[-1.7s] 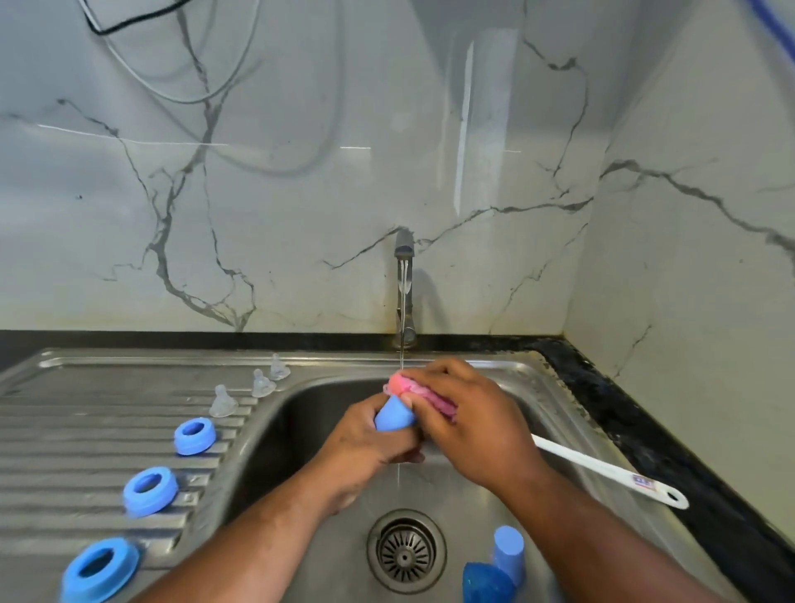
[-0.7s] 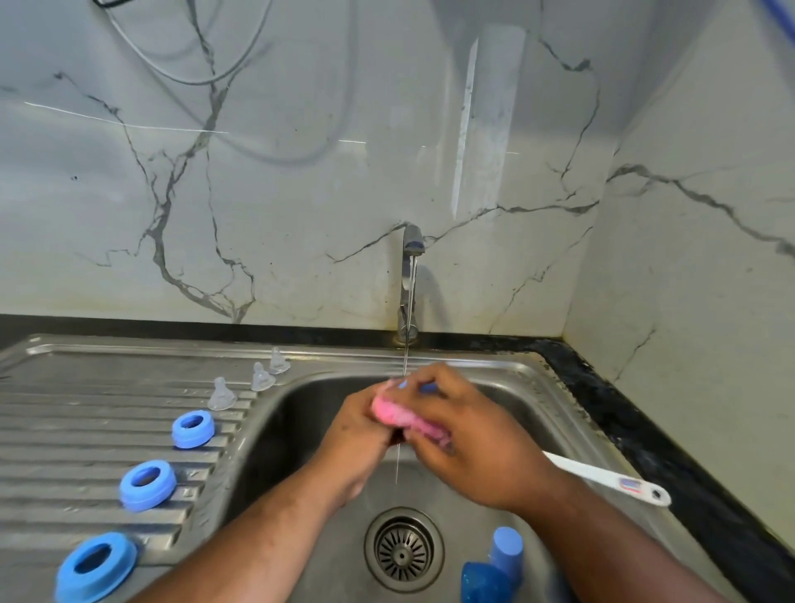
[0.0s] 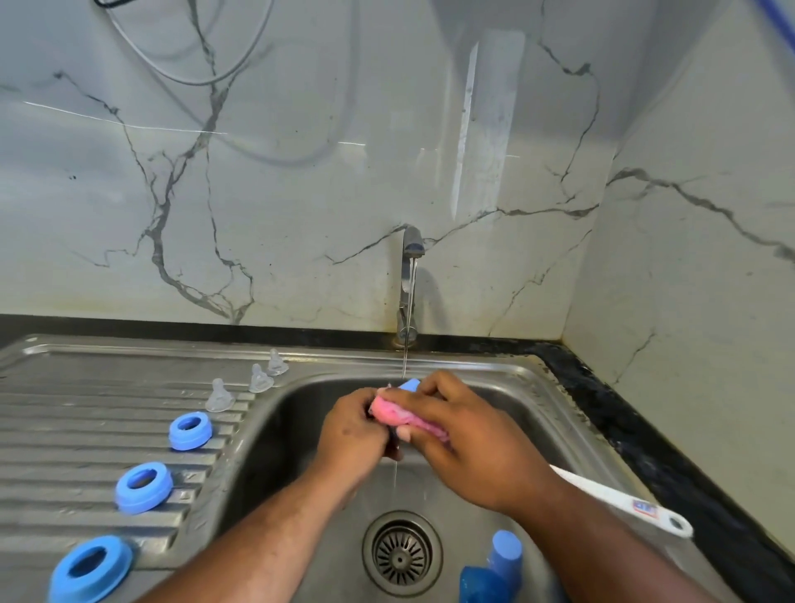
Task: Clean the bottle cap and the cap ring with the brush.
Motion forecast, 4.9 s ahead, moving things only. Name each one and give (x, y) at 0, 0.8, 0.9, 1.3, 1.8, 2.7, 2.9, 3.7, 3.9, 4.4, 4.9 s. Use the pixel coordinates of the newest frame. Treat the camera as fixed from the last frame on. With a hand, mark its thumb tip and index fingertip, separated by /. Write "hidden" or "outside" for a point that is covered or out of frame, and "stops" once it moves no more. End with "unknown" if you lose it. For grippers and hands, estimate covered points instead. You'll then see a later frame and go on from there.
bottle brush with pink sponge head and white handle: (405, 418) (412, 408) (418, 404) (439, 392) (415, 403) (404, 420) (425, 403) (407, 417) (418, 409) (431, 398) (430, 401)
light blue bottle cap: (409, 387) (393, 423) (398, 423) (400, 410) (392, 417) (397, 405) (401, 427) (399, 390) (387, 403) (406, 420) (407, 419)
left hand: (397, 418)/(405, 410) (404, 418)/(412, 411) (410, 419)/(415, 406) (392, 416)/(404, 401) (402, 414)/(405, 399) (406, 426)/(403, 391) (404, 423)/(404, 400) (393, 408)/(405, 412) (390, 418)/(399, 408) (393, 415)/(398, 401) (398, 421)/(400, 411)
right hand: (402, 429)/(382, 381) (412, 418)/(392, 378) (420, 413)/(400, 373) (433, 398)/(419, 361) (416, 411)/(397, 370) (406, 425)/(381, 387) (424, 413)/(403, 377) (405, 424)/(383, 384) (413, 415)/(396, 379) (427, 402)/(413, 368) (427, 404)/(411, 370)

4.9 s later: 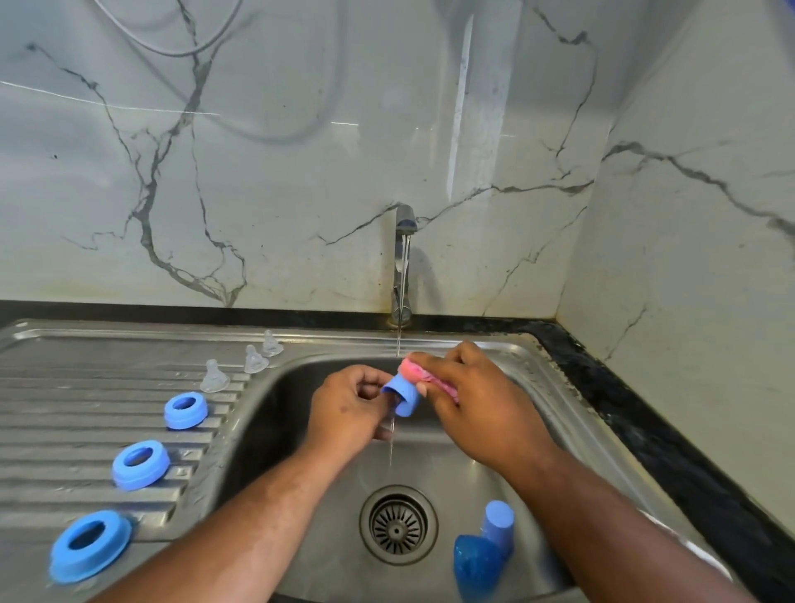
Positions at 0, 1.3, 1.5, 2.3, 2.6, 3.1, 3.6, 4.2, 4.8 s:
bottle brush with pink sponge head and white handle: (424, 377) (434, 363) (438, 372) (431, 390) (435, 383) (428, 390) (410, 385) (428, 392) (435, 392)
light blue bottle cap: (401, 395) (387, 376) (385, 377) (399, 375) (385, 378) (388, 385) (384, 387) (396, 390) (402, 400)
left hand: (393, 397)/(395, 387) (396, 383)/(396, 365) (392, 384)/(391, 369) (394, 370)/(406, 354) (392, 371)/(394, 357) (396, 359)/(402, 383) (379, 346)/(386, 389) (404, 384)/(411, 377) (411, 382)/(412, 395)
right hand: (421, 380)/(405, 347) (424, 363)/(415, 341) (427, 370)/(419, 356) (418, 395)/(410, 358) (454, 403)/(431, 359) (435, 410)/(412, 356) (429, 383)/(417, 378) (425, 401)/(423, 379) (423, 393)/(417, 392)

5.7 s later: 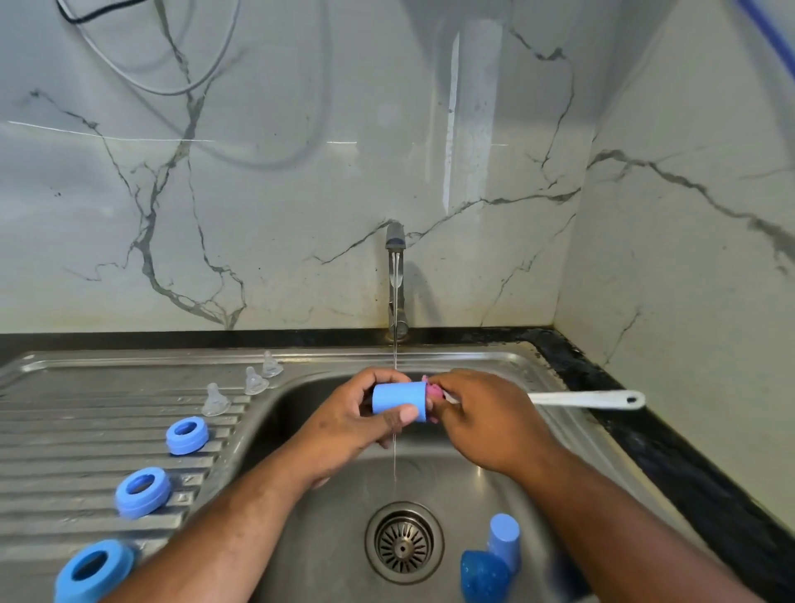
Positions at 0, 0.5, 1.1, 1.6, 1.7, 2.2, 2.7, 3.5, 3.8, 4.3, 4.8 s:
bottle brush with pink sponge head and white handle: (435, 394) (437, 401) (440, 392) (430, 390) (437, 397) (431, 392) (414, 405) (440, 386) (426, 401) (434, 393) (435, 402)
light blue bottle cap: (400, 402) (403, 411) (405, 399) (399, 403) (401, 404) (399, 405) (388, 422) (407, 396) (397, 413) (400, 403) (401, 413)
left hand: (418, 407)/(411, 387) (419, 428)/(412, 400) (415, 418)/(414, 389) (400, 389)/(406, 400) (413, 413)/(406, 386) (410, 393)/(405, 415) (395, 379)/(405, 435) (419, 399)/(410, 394) (403, 381)/(409, 408) (420, 424)/(409, 387) (413, 425)/(408, 403)
right hand: (429, 393)/(424, 391) (427, 399)/(420, 395) (432, 394)/(423, 386) (425, 396)/(422, 391) (429, 396)/(423, 398) (426, 397)/(419, 386) (414, 409)/(404, 392) (435, 383)/(426, 386) (425, 399)/(417, 387) (428, 390)/(423, 386) (429, 394)/(423, 393)

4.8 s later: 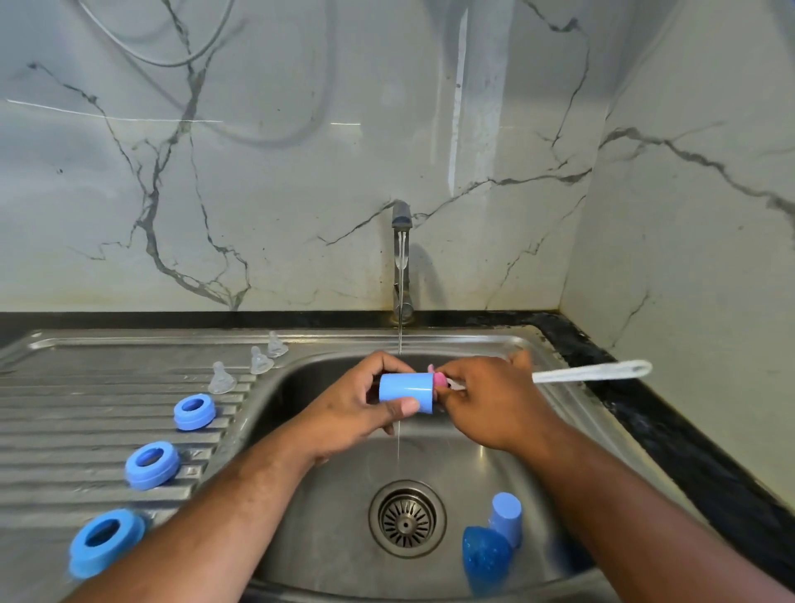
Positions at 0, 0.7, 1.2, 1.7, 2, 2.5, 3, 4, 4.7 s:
bottle brush with pink sponge head and white handle: (440, 382) (433, 381) (438, 420) (435, 428) (437, 434) (432, 440) (430, 441) stops
light blue bottle cap: (406, 392) (397, 378) (399, 380) (396, 384) (407, 388) (389, 373) (391, 371) (386, 350) (399, 358)
left hand: (418, 403)/(413, 382) (408, 392)/(406, 360) (403, 376)/(401, 350) (403, 396)/(398, 370) (413, 382)/(394, 356) (379, 359)/(403, 385) (385, 365)/(406, 393) (406, 360)/(384, 339) (418, 374)/(394, 342)
right hand: (434, 373)/(428, 373) (420, 380)/(429, 408) (458, 416)/(473, 420) (455, 427)/(467, 427) (456, 432)/(474, 437) (449, 438)/(470, 446) (444, 439)/(473, 452) stops

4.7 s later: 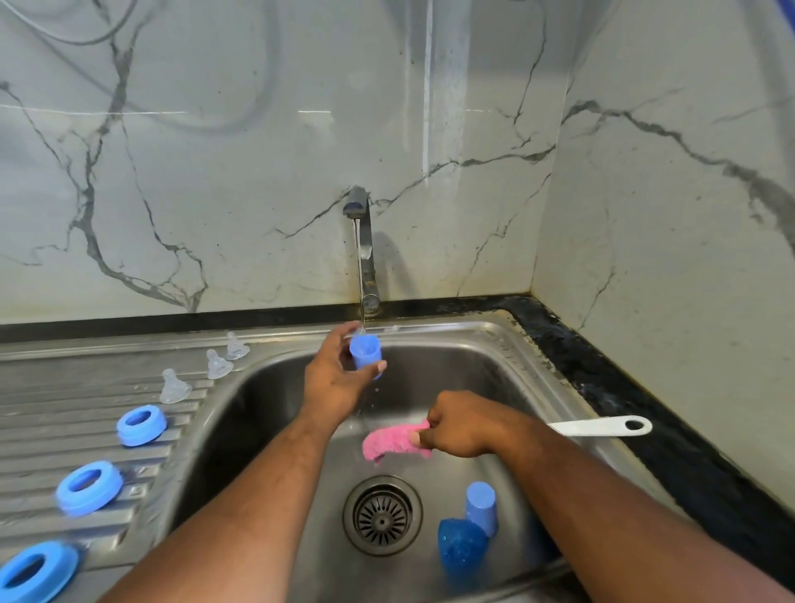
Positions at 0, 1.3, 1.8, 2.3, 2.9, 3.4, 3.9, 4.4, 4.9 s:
bottle brush with pink sponge head and white handle: (396, 441) (393, 449) (394, 449) (395, 445) (343, 426) (308, 420) (313, 423) (428, 371) (458, 357)
light blue bottle cap: (365, 352) (365, 378) (369, 373) (355, 387) (275, 341) (119, 351) (104, 380) stops
left hand: (385, 367)/(360, 336) (381, 389)/(370, 368) (369, 359)/(381, 372) (367, 386)/(344, 372) (286, 345)/(264, 323) (126, 358)/(101, 331) (107, 385)/(58, 354) (376, 380)/(367, 363) (484, 524)/(497, 479)
right hand: (413, 436)/(440, 450) (411, 444)/(441, 455) (414, 446)/(441, 455) (411, 442)/(436, 449) (360, 436)/(373, 418) (326, 428)/(338, 404) (330, 434)/(341, 410) (428, 387)/(451, 373) (447, 352)/(482, 352)

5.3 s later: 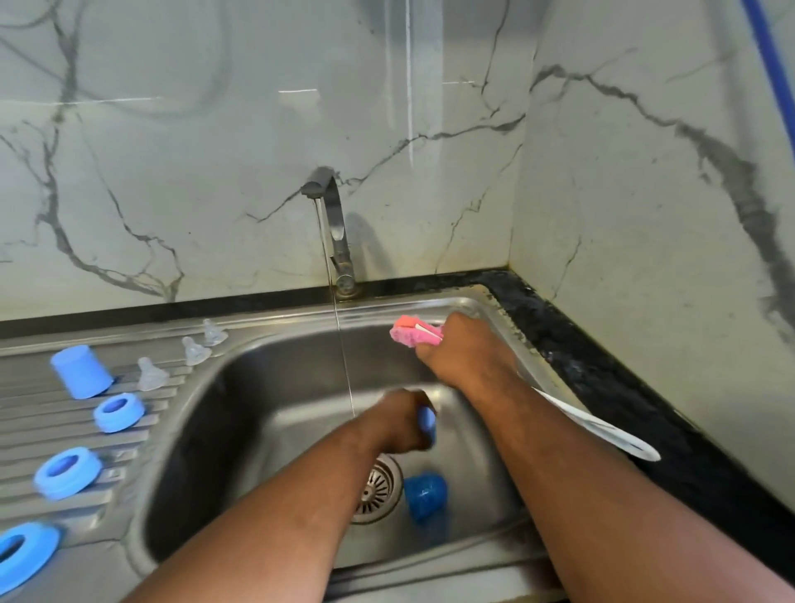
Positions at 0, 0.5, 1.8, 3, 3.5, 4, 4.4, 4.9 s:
bottle brush with pink sponge head and white handle: (417, 333) (412, 320) (331, 315) (311, 334) (333, 326) (317, 302) (326, 290) (312, 316)
light blue bottle cap: (427, 423) (339, 360) (328, 351) (318, 359) (336, 357) (333, 345) (322, 323) (327, 353)
left hand: (428, 440)/(429, 418) (355, 352)/(342, 348) (335, 365)/(326, 335) (339, 363)/(325, 334) (341, 366)/(311, 348) (304, 341)/(324, 330) (296, 327)/(324, 316) (304, 328)/(315, 344)
right hand: (416, 339)/(440, 335) (418, 325)/(433, 321) (344, 329)/(334, 296) (324, 355)/(311, 318) (343, 343)/(332, 306) (339, 320)/(326, 292) (342, 309)/(333, 279) (331, 340)/(318, 301)

